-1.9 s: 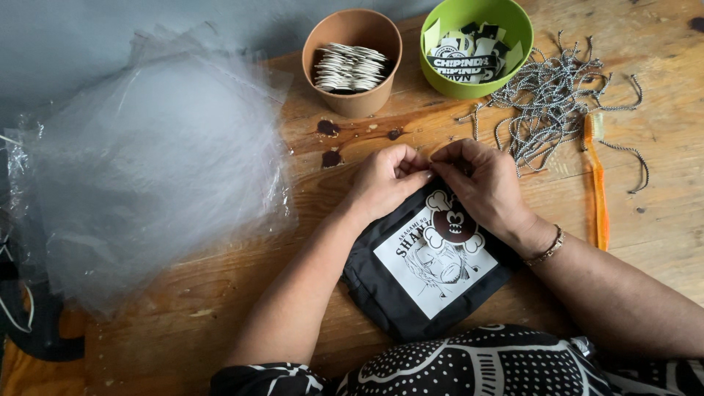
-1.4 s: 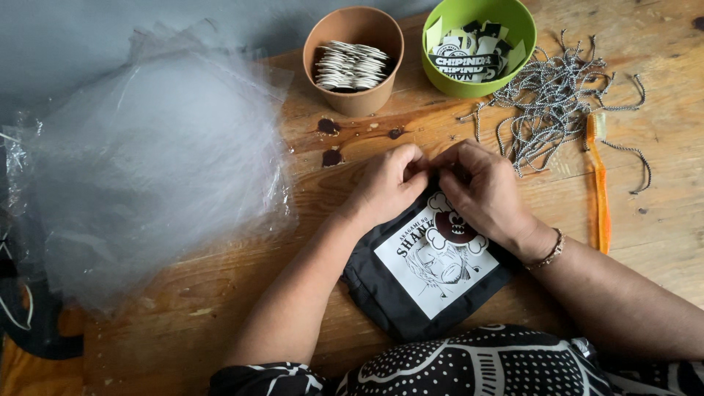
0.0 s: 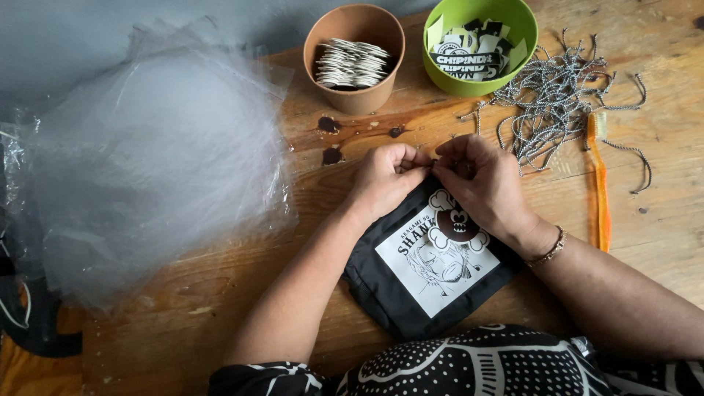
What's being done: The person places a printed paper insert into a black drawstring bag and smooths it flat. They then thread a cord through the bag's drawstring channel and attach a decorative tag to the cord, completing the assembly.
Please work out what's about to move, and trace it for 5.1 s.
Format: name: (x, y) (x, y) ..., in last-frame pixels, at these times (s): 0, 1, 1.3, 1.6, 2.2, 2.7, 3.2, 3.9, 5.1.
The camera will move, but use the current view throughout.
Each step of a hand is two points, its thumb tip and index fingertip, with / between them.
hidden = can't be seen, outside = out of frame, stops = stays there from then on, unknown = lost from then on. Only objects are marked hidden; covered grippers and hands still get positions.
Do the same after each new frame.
left hand: (429, 171)/(431, 162) (432, 172)/(431, 162) (434, 173)/(431, 164) (428, 171)/(433, 159) (426, 170)/(431, 157) (431, 173)/(434, 159) (430, 173)/(434, 172) (427, 176)/(423, 174) (426, 175)/(417, 177)
right hand: (438, 174)/(439, 156) (441, 178)/(439, 155) (442, 179)/(438, 154) (443, 178)/(438, 148) (442, 175)/(441, 150) (440, 173)/(441, 166) (440, 175)/(441, 169) stops

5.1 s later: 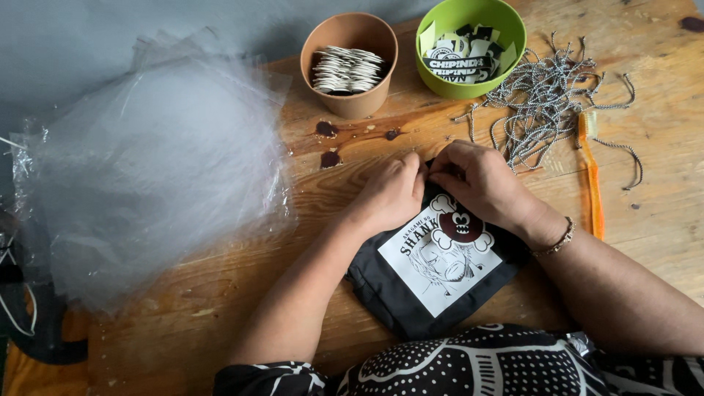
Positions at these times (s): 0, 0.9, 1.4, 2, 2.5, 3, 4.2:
skull-and-crossbones tag with cord: (461, 224) (454, 221) (455, 220) (468, 215) (466, 216) (465, 215) (460, 210)
left hand: (422, 176)/(414, 178) (423, 172)/(416, 178) (427, 172)/(422, 179) (433, 182)/(436, 187) (429, 172)/(427, 178) (430, 170)/(430, 171) (433, 169)/(433, 162)
right hand: (435, 181)/(436, 172) (461, 191)/(441, 184) (443, 197)/(439, 191) (448, 180)/(444, 178) (438, 176)/(437, 172) (438, 189)/(436, 188) (449, 183)/(444, 175)

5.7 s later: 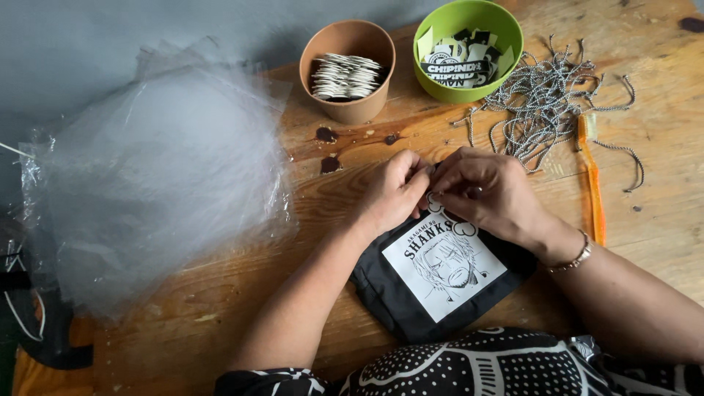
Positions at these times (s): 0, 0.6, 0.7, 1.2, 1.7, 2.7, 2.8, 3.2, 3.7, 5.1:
skull-and-crossbones tag with cord: (460, 208) (463, 206) (463, 207) (464, 207) (465, 207) (475, 211) (476, 208) (473, 207) (475, 209) (461, 202)
left hand: (430, 170)/(433, 175) (428, 171)/(429, 179) (431, 171)/(431, 180) (433, 172)/(430, 179) (434, 178)/(435, 171) (443, 193)/(435, 185) (443, 189)/(436, 179) (445, 196)/(441, 180) (445, 196)/(444, 190) (439, 186)/(446, 176)
right hand: (438, 198)/(437, 194) (439, 186)/(449, 172) (434, 188)/(440, 181) (434, 193)/(436, 182) (435, 187)/(433, 183) (445, 190)/(443, 186) (445, 190)/(444, 183) (444, 190)/(444, 183) (445, 189)/(444, 188) (441, 196)/(443, 197)

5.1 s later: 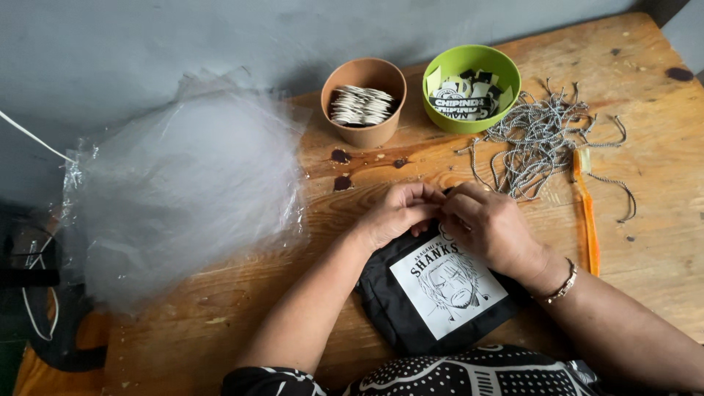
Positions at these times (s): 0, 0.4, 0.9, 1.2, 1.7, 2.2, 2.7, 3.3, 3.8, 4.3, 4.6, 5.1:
black pouch with white Shanks print: (445, 277) (445, 277) (446, 277) (446, 278) (446, 278) (445, 277) (446, 276) (450, 274) (453, 275) (450, 274) (443, 266) (409, 239)
skull-and-crossbones tag with cord: (462, 222) (460, 222) (462, 221) (462, 219) (461, 217) (466, 219) (468, 217) (475, 216) (475, 218) (475, 235) (472, 234) (457, 225)
left hand: (442, 207)/(449, 198) (442, 208)/(447, 204) (441, 205)/(446, 205) (444, 209)/(448, 207) (442, 201)/(443, 203) (440, 205)/(440, 205) (437, 204)/(438, 204) (451, 217)/(439, 217) (468, 264)/(436, 213) (452, 252)/(430, 214) (442, 240)/(432, 196) (445, 223)/(419, 171)
right hand: (443, 216)/(445, 216) (442, 213)/(441, 215) (446, 212)/(442, 208) (446, 207)/(440, 205) (447, 203)/(441, 202) (441, 206)/(440, 201) (451, 209)/(449, 205) (480, 223)/(472, 216) (471, 240)/(458, 195) (492, 246)/(483, 196) (467, 235)/(457, 197) (470, 200)/(471, 185)

